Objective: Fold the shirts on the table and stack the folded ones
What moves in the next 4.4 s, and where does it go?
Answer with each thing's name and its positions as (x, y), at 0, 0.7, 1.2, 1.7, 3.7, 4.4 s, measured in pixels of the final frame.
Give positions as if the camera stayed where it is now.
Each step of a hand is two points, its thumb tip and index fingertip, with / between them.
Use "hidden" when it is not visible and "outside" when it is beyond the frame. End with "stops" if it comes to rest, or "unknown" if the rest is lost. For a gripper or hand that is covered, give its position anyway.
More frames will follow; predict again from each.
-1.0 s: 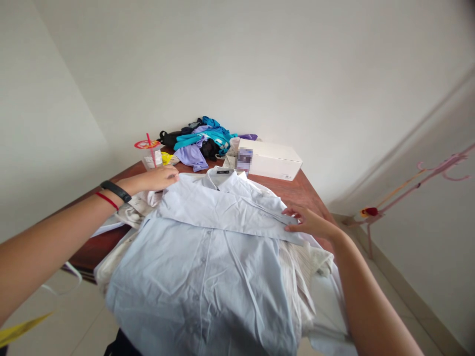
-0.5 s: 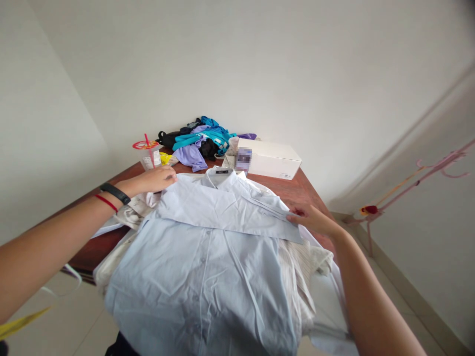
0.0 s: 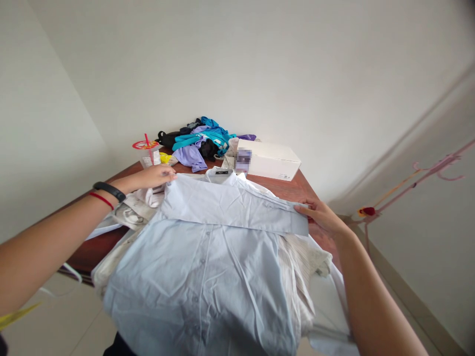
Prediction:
left hand: (178, 176)/(175, 180) (197, 191)/(200, 180) (183, 180)/(178, 180) (180, 184)/(179, 175) unknown
right hand: (294, 206)/(294, 208) (284, 207)/(284, 211) (275, 209)/(277, 210) (272, 211)/(277, 210) (273, 212)/(279, 216) (272, 211)/(277, 215)

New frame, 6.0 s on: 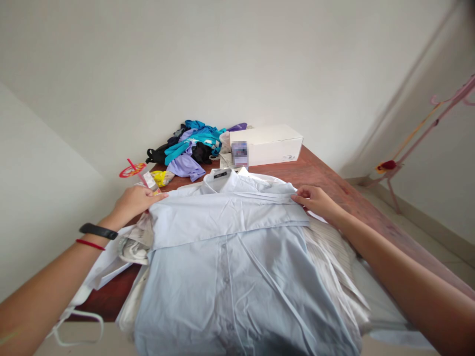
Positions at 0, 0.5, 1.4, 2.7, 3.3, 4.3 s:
light blue button-up shirt: (230, 263) (231, 261) (231, 251) (235, 267) (237, 269) (228, 260)

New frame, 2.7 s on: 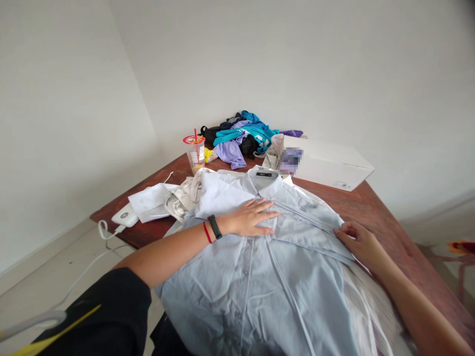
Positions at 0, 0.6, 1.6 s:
light blue button-up shirt: (249, 262) (251, 265) (244, 253)

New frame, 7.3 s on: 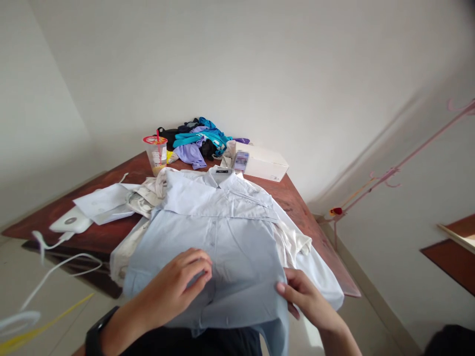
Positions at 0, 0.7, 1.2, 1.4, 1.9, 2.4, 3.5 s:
light blue button-up shirt: (213, 252) (205, 251) (206, 241) (212, 242) (212, 248) (213, 238) (207, 244)
left hand: (208, 274)/(210, 282) (227, 280)/(226, 261) (222, 312)/(220, 325) outside outside (270, 335)/(280, 334) unknown
right hand: (274, 285)/(274, 300) (252, 233)/(252, 242) (250, 259)/(240, 277) (270, 253)/(262, 283) (271, 207)/(273, 209) (270, 200)/(271, 201) (245, 186)/(245, 186)

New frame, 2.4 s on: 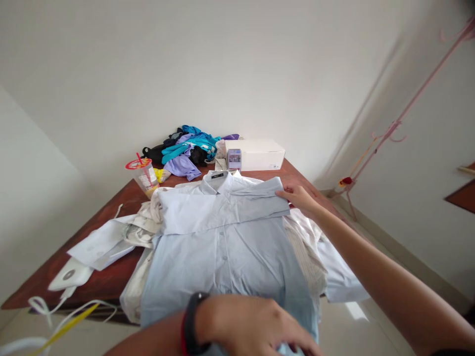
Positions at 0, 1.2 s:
right hand: (274, 193)/(276, 194) (244, 186)/(244, 186)

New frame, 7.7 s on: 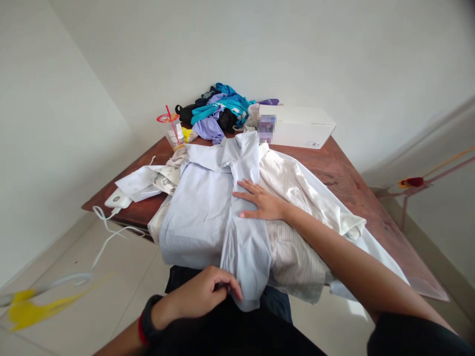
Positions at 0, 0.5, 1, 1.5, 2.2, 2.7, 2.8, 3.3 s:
light blue button-up shirt: (219, 216) (217, 214) (217, 214) (223, 208) (231, 216) (227, 216) (227, 215) (223, 213)
left hand: (226, 287)/(243, 298) (213, 304)/(230, 295) (195, 160)/(188, 150) (203, 148)/(206, 145) (247, 189)/(253, 177) (200, 220)/(194, 216) (198, 219)/(192, 219) (205, 135)/(211, 150)
right hand: (241, 218)/(233, 194) (242, 226)/(230, 212) (242, 227)/(228, 212) (243, 226)/(230, 211) (248, 161)/(249, 164) (225, 152)/(231, 147) (224, 147)/(228, 143) (209, 156)/(212, 155)

